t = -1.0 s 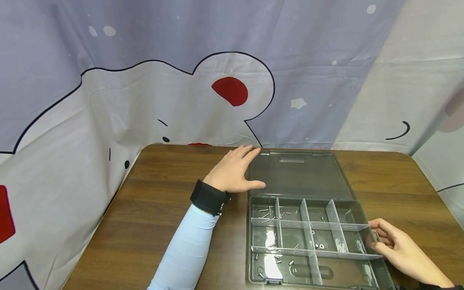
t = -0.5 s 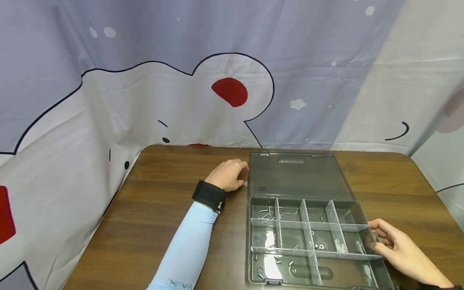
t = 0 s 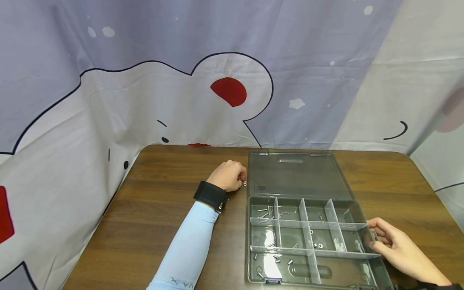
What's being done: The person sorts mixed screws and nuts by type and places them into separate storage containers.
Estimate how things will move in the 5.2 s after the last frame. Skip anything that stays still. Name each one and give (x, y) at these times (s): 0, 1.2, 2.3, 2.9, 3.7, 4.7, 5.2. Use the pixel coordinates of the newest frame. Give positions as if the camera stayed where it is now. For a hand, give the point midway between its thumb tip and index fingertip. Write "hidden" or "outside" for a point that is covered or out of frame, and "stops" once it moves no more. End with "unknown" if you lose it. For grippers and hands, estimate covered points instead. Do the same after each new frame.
left hand: (237, 180) (304, 212) (333, 239) (267, 171) (242, 182) (238, 182) (238, 180)

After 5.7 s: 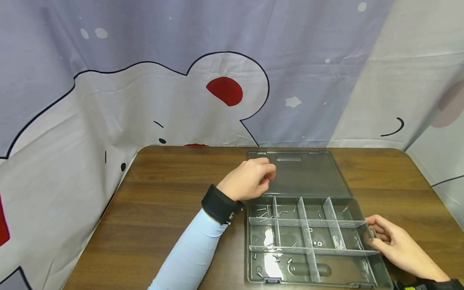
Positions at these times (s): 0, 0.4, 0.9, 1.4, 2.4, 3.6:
small silver nut: (273, 197) (314, 215) hidden hidden hidden hidden
left hand: (264, 179) (309, 212) (321, 229) (328, 231) (247, 171) (235, 181)

